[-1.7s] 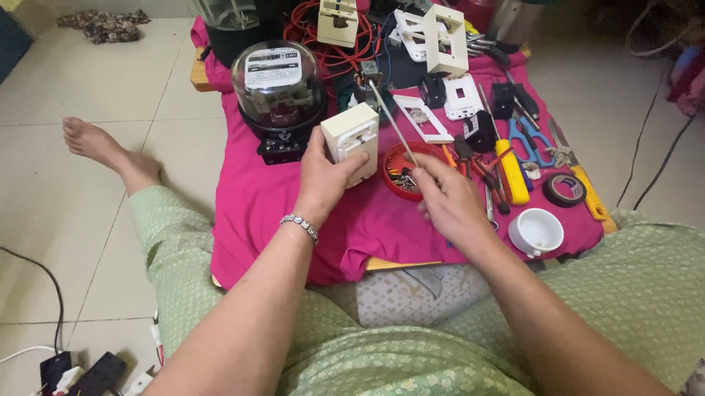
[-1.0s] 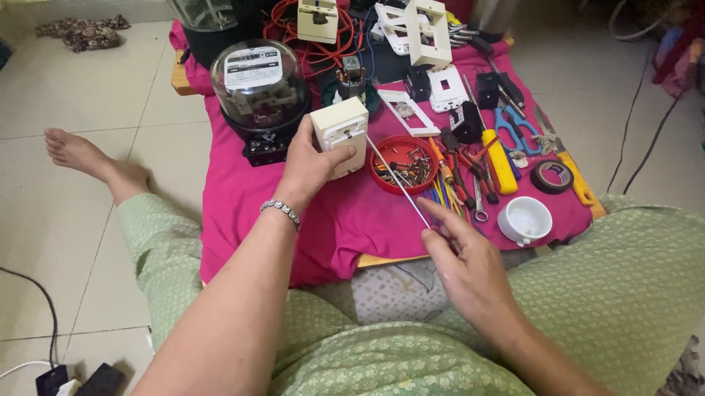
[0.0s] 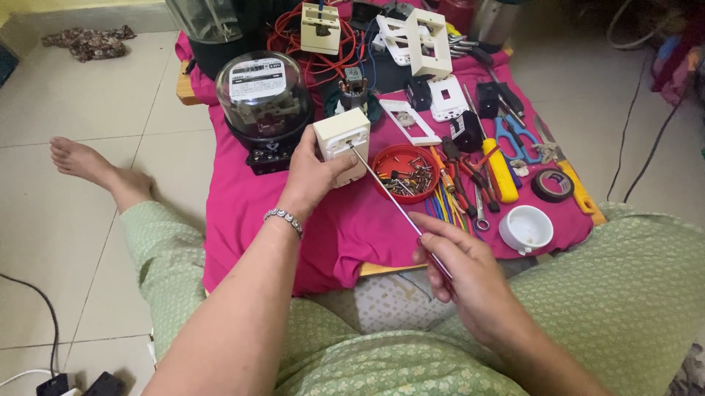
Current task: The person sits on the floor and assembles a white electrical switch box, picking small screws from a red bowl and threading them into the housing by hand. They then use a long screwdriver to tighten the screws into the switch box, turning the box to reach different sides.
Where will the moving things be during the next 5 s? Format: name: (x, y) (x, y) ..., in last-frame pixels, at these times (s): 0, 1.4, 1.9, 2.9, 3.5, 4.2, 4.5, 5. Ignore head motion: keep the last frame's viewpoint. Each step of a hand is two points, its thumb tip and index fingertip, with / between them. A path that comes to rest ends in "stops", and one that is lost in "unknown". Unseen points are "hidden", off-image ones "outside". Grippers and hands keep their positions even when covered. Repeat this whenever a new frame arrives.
right hand: (428, 239)/(412, 216) (434, 232)/(415, 248) (430, 230)/(416, 250) (415, 254)/(420, 247) (434, 236)/(409, 255) (425, 243)/(419, 243) (421, 244)/(415, 241) (425, 243)/(418, 250)

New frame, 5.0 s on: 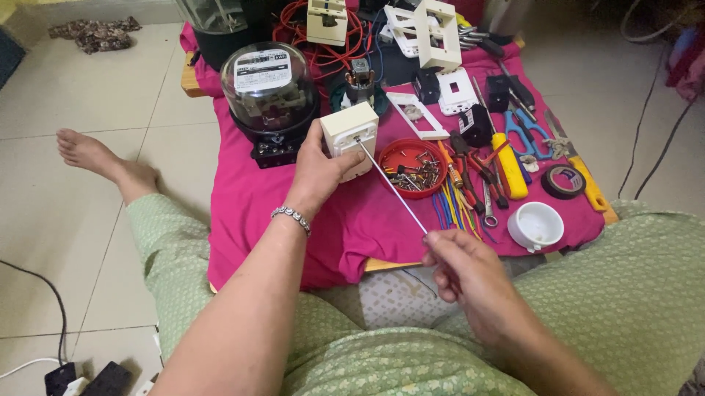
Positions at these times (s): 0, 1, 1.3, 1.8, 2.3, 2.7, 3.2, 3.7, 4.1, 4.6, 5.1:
right hand: (433, 242)/(425, 248) (427, 242)/(421, 231) (440, 233)/(411, 244) (430, 242)/(433, 229) (428, 251)/(430, 240) (426, 253)/(427, 238) (433, 240)/(424, 247) (443, 227)/(415, 247) (446, 230)/(419, 245) (441, 223)/(427, 252) (435, 238)/(428, 235)

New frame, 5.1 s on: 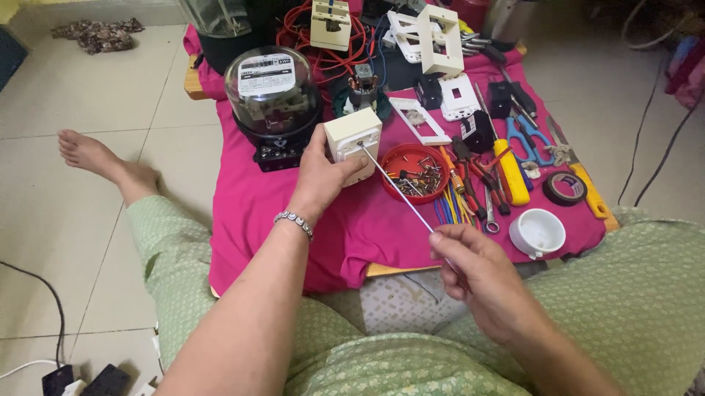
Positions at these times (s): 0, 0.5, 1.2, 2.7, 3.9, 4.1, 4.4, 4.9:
right hand: (438, 241)/(431, 238) (444, 237)/(425, 250) (436, 244)/(432, 243) (447, 227)/(431, 239) (418, 238)/(409, 207) (439, 224)/(415, 209) (425, 242)/(425, 219) (440, 228)/(417, 216)

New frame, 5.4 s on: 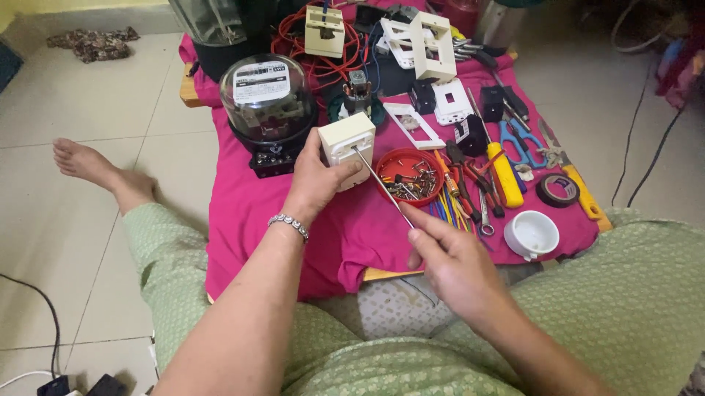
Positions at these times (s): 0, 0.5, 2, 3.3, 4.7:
white electrical switch box: (348, 150) (347, 148) (371, 163) (373, 197) (353, 183)
long red-handled screwdriver: (409, 223) (413, 218) (428, 174) (410, 186) (419, 179)
left hand: (354, 170)/(337, 139) (352, 169)/(338, 137) (347, 161)/(328, 167) (385, 187)/(366, 172) (363, 173)/(341, 161)
right hand: (413, 237)/(405, 204) (438, 222)/(419, 211) (405, 167)/(410, 164) (389, 206)/(389, 181) (401, 193)/(404, 168)

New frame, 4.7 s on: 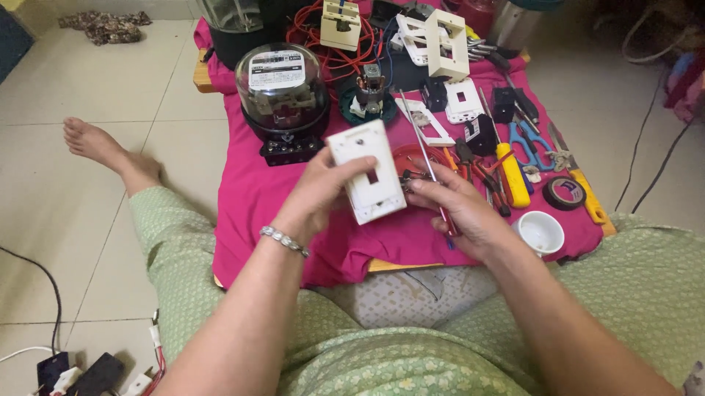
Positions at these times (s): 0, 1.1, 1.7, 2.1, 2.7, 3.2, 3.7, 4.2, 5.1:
white electrical switch box: (366, 172) (353, 151) (353, 153) stops
long red-handled screwdriver: (431, 171) (436, 216) (432, 225) (430, 228) (427, 226) (428, 226) (426, 234) (430, 235) (430, 239)
left hand: (377, 162)/(354, 150) (362, 151)/(350, 129) (364, 170)/(347, 137) (363, 170)/(347, 138) (363, 171)/(347, 138) (363, 171)/(347, 139) stops
right hand: (414, 183)/(416, 160) (447, 244)/(441, 221) (445, 254)/(438, 225) (444, 260)/(440, 230) (445, 261)/(440, 229) (446, 258)/(439, 231) (450, 249)/(427, 244) (443, 258)/(444, 256) (442, 268)/(443, 264)

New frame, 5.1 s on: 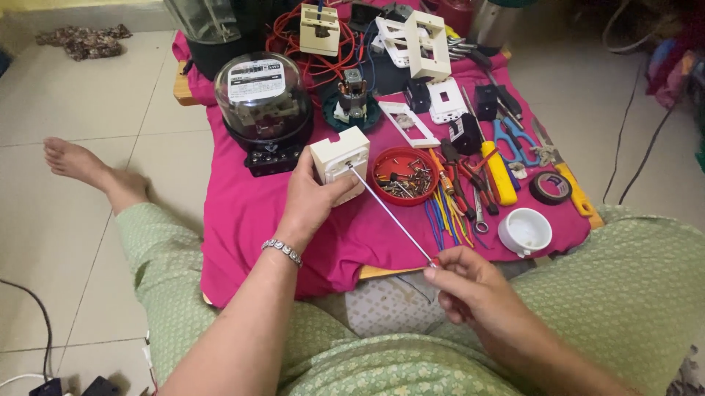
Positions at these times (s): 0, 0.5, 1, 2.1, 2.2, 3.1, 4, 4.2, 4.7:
long red-handled screwdriver: (418, 245) (402, 249) (408, 247) (414, 246) stops
right hand: (430, 274)/(431, 270) (428, 266)/(404, 278) (441, 262)/(415, 274) (442, 255)/(427, 274) (445, 256)/(412, 276) (446, 257)/(422, 265) (428, 271)/(427, 260) (441, 257)/(423, 269) (446, 254)/(431, 266)

